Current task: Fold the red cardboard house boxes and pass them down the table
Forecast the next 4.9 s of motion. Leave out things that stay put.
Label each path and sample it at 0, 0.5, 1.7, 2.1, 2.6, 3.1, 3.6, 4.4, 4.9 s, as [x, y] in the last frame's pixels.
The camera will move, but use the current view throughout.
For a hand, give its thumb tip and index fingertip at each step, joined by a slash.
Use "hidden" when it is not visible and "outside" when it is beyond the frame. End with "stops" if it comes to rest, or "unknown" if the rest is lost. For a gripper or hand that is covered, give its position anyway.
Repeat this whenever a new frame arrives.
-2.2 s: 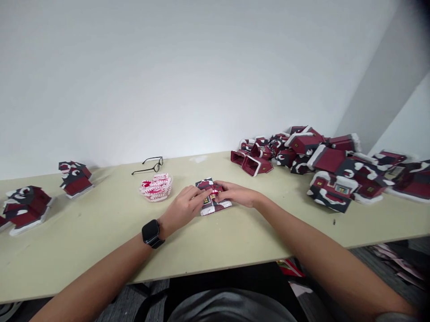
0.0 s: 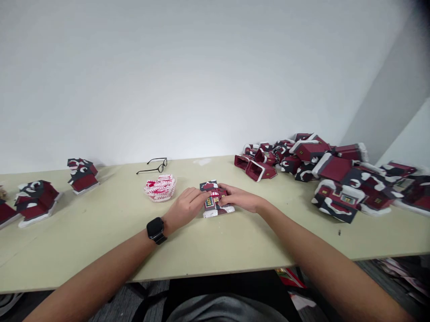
red and white striped awning piece: [214, 194] [214, 194] [213, 195] [212, 194] [211, 194] [207, 199] [207, 202] [206, 205] [205, 207]
left hand: [204, 200]/[210, 196] [201, 199]/[212, 197] [205, 200]/[209, 196] [206, 199]/[209, 196] [206, 198]/[208, 197] [209, 202]/[204, 179] [211, 203]/[206, 186] [214, 203]/[206, 192] [213, 210]/[206, 196]
right hand: [219, 204]/[210, 192] [219, 204]/[209, 190] [213, 204]/[209, 191] [212, 204]/[208, 190] [211, 197]/[207, 190] [212, 200]/[207, 192] [213, 206]/[208, 194] [212, 214]/[203, 192] [213, 214]/[203, 193]

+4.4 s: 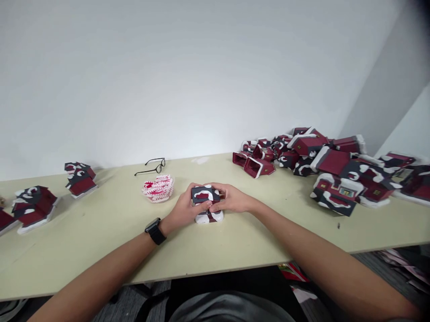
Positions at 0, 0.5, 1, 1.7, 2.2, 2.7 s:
red house box with snowy roof: [207, 202] [207, 203] [206, 202] [126, 212] hidden hidden
left hand: [211, 202]/[204, 191] [211, 209]/[204, 196] [209, 207]/[203, 185] [120, 206]/[122, 197] unknown
right hand: [210, 213]/[200, 191] [211, 213]/[200, 193] [209, 207]/[199, 187] [211, 181]/[207, 181] [212, 183]/[210, 180] [238, 167]/[236, 158]

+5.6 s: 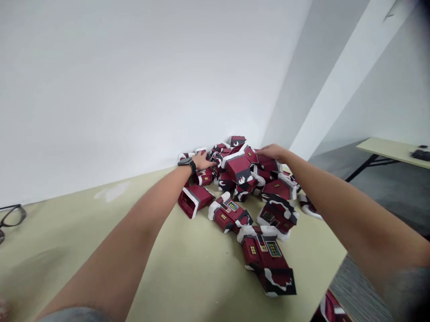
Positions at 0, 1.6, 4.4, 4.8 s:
pile of red house boxes: [247, 190] [222, 213] [210, 230] [200, 231]

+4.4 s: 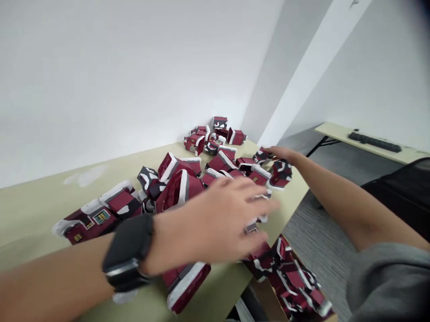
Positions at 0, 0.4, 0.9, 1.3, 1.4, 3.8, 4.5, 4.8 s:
pile of red house boxes: [195, 206] [186, 205] [188, 202] [184, 207] stops
red house box with snowy roof: [195, 143] [195, 143] [195, 143] [189, 145] [188, 145] [203, 161] stops
red house box with snowy roof: [219, 124] [219, 124] [219, 124] [219, 124] [219, 124] [217, 129] [103, 207] [109, 217]
left hand: [264, 233]/[274, 206] [253, 261]/[269, 251] [244, 264]/[258, 245] [250, 255]/[258, 248] [248, 256]/[259, 247] [242, 239]/[249, 240] [253, 252]/[257, 246] [251, 248]/[257, 243]
right hand: [263, 150]/[263, 155] [251, 150]/[251, 152] [228, 140]/[231, 143] [188, 148]/[190, 138] [188, 150]/[190, 139] [216, 133]/[214, 123] [143, 196]/[92, 199] [138, 224]/[107, 211]

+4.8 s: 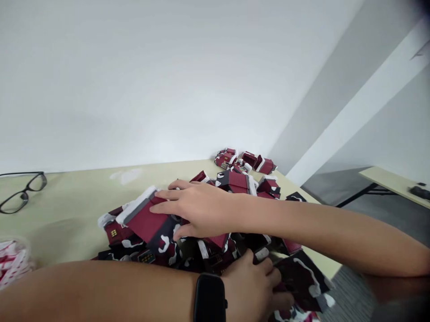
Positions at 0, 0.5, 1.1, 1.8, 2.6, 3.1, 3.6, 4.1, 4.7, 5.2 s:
red house box with snowy roof: hidden [225, 160] [224, 158] [260, 155] [283, 224] [275, 224] stops
red house box with snowy roof: hidden hidden hidden hidden hidden hidden [252, 160] [275, 185] [273, 191] [273, 191]
red house box with snowy roof: [265, 165] [265, 165] [265, 165] [265, 165] [265, 165] [265, 165] [265, 165] [265, 165] [265, 165] [253, 166]
left hand: [280, 304]/[287, 299] [278, 301]/[287, 301] [277, 299]/[289, 303] [272, 304]/[289, 293] [303, 311]/[341, 305] [296, 305]/[321, 291] [294, 299]/[317, 288] [294, 299]/[319, 288] [285, 288]/[316, 292] [275, 265]/[273, 234]
right hand: [173, 236]/[150, 216] [219, 149]/[224, 139] [223, 165]/[229, 154] [266, 163]/[264, 133] [288, 236]/[288, 186] [273, 161]/[270, 155] [252, 156]/[255, 158] [283, 175]/[284, 179] [260, 153]/[266, 149] [256, 165]/[251, 160]

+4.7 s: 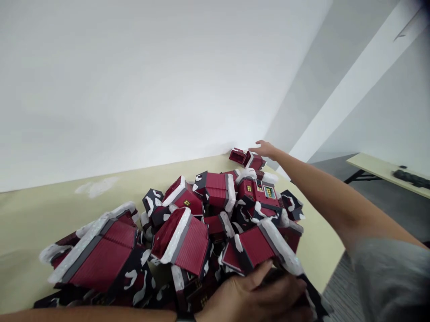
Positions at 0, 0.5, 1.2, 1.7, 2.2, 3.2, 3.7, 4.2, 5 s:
red house box with snowy roof: [255, 161] [241, 165] [211, 199] [224, 211] [224, 211] hidden hidden hidden hidden
left hand: [276, 316]/[311, 318] [263, 290]/[260, 250] outside/[302, 305] outside/[300, 303] [270, 294]/[292, 266] unknown
right hand: [247, 150]/[254, 146] [244, 164]/[238, 158] [206, 196]/[182, 194] [233, 143]/[233, 142] [234, 158]/[232, 156] unknown

